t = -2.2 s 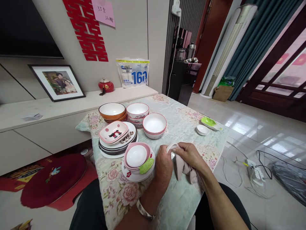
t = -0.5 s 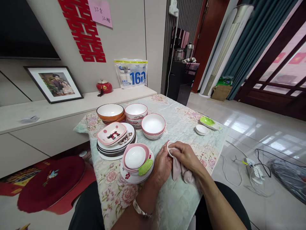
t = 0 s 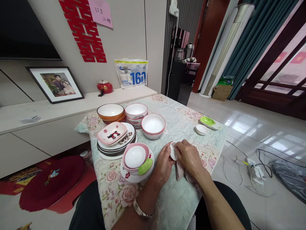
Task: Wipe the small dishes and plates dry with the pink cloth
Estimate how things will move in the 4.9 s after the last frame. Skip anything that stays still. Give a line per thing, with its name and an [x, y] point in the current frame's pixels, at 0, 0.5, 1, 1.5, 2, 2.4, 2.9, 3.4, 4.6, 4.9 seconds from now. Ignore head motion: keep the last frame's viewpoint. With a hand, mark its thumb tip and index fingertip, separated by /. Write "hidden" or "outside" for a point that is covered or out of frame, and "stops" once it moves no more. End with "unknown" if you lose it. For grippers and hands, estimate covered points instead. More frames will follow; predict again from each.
pink cloth: [181, 170] [190, 167] [182, 166] [179, 166] [180, 167] [180, 167] [182, 168] [181, 172] [185, 168] [180, 173]
left hand: [170, 145]/[174, 142] [167, 145]/[170, 143] [171, 153]/[172, 151] [169, 152]/[172, 154] [168, 152]/[171, 152] [167, 150]/[170, 150] [167, 153]/[171, 151] [163, 148]/[166, 147] [168, 146]/[167, 141] [169, 144]/[171, 140]
right hand: [177, 148]/[175, 151] [183, 148]/[179, 149] [175, 147]/[174, 152] [175, 148]/[171, 147] [175, 146]/[176, 151] [174, 146]/[176, 153] [176, 147]/[177, 151] [170, 148]/[173, 157] [179, 145]/[176, 142] [171, 148]/[168, 147]

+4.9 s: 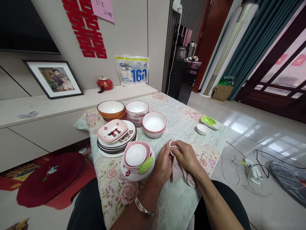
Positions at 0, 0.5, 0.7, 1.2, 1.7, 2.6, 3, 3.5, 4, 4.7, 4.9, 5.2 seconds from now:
pink cloth: [181, 172] [180, 171] [182, 175] [189, 167] [184, 171] [182, 169] [183, 174] [183, 171] [192, 170] [185, 174] [184, 172] [185, 175]
left hand: [170, 143]/[173, 139] [170, 144]/[176, 141] [168, 144]/[173, 142] [174, 150]/[172, 146] [170, 150]/[171, 149] [170, 151]/[173, 150] [165, 147]/[168, 147] [167, 149]/[171, 150] [169, 146]/[169, 144] [169, 143]/[174, 142] [171, 144]/[177, 143] [169, 143]/[174, 145]
right hand: [172, 148]/[169, 146] [177, 146]/[174, 147] [173, 153]/[170, 157] [186, 142]/[181, 144] [178, 148]/[180, 154] [179, 147]/[176, 148] [172, 147]/[176, 155] [175, 145]/[178, 152] [185, 143]/[181, 151] [173, 152]/[171, 156] [179, 148]/[177, 150] [173, 151]/[169, 152]

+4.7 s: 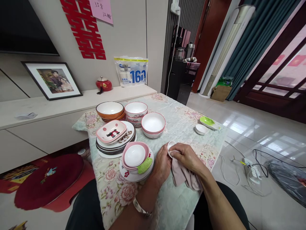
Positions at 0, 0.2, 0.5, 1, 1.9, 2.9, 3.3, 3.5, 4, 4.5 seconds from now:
pink cloth: [184, 174] [183, 172] [184, 175] [190, 171] [187, 175] [185, 173] [183, 173] [184, 171] [182, 172] [182, 173]
left hand: [167, 144]/[173, 143] [170, 144]/[176, 143] [168, 144]/[173, 145] [173, 148]/[172, 145] [169, 144]/[170, 140] [169, 151]/[168, 142] [170, 152]/[173, 149] [168, 149]/[172, 149] [169, 153]/[173, 150] [166, 148]/[168, 148]
right hand: [172, 152]/[170, 156] [178, 149]/[176, 150] [172, 152]/[168, 152] [184, 145]/[180, 146] [176, 154]/[171, 155] [173, 147]/[172, 152] [178, 148]/[170, 145] [175, 146]/[171, 147] [180, 147]/[173, 145] [173, 147]/[172, 151]

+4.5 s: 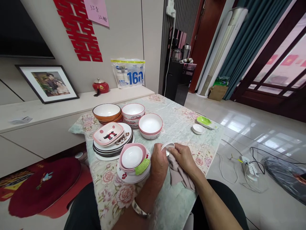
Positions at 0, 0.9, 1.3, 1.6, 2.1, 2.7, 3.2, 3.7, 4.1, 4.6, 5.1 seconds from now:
pink cloth: [179, 172] [186, 178] [182, 175] stops
left hand: [163, 148]/[165, 148] [164, 146]/[164, 146] [165, 145]/[166, 141] [165, 143]/[169, 141] [164, 144]/[168, 140] [162, 143]/[167, 140] [167, 154]/[166, 141] [165, 152]/[169, 150] [164, 148]/[166, 148] [164, 149]/[167, 149] [164, 152]/[168, 151]
right hand: [170, 147]/[169, 152] [172, 152]/[174, 158] [174, 146]/[169, 143] [170, 147]/[167, 146] [172, 147]/[171, 149] [177, 146]/[176, 148] [172, 147]/[167, 148] [174, 148]/[168, 148] [171, 148]/[170, 152] [172, 146]/[169, 148] [175, 147]/[169, 144]

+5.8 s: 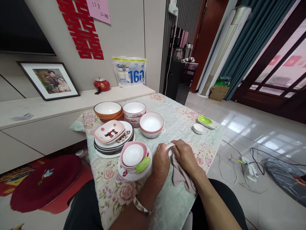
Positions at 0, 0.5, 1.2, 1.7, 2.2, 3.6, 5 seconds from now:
small white dish: [170, 148] [167, 149] [167, 149] [167, 150] [170, 151] [167, 144] [200, 125]
pink cloth: [181, 174] [186, 171] [182, 178] [181, 178] [190, 172] [182, 174] [186, 170]
left hand: [166, 149]/[169, 151] [168, 147]/[165, 141] [164, 142]/[169, 140] [167, 143]/[171, 142] [171, 151]/[171, 144] [162, 144]/[163, 141] [172, 152]/[174, 147]
right hand: [175, 146]/[170, 145] [182, 141]/[176, 142] [169, 153]/[165, 156] [169, 148]/[165, 149] [183, 141]/[180, 140] [169, 147]/[170, 157] [207, 124]/[206, 127]

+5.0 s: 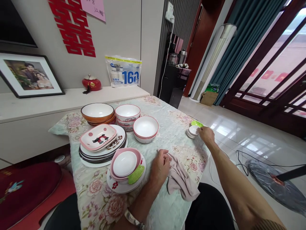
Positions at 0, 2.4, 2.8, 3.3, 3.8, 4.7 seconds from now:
pink cloth: [181, 178] [176, 180] [179, 180] [180, 181] [175, 179] [174, 178]
small white dish: [125, 164] [144, 148] [165, 150] [159, 152] [163, 154] [161, 154]
left hand: [167, 158]/[169, 153] [168, 155]/[169, 153] [155, 146]/[165, 146] [151, 147]/[159, 147] [159, 149]/[163, 143] [158, 147]/[163, 146]
right hand: [200, 129]/[199, 132] [147, 142]/[152, 146] [168, 146]/[172, 150] [169, 161]/[166, 159] [168, 151]/[165, 149] [172, 149]/[170, 148]

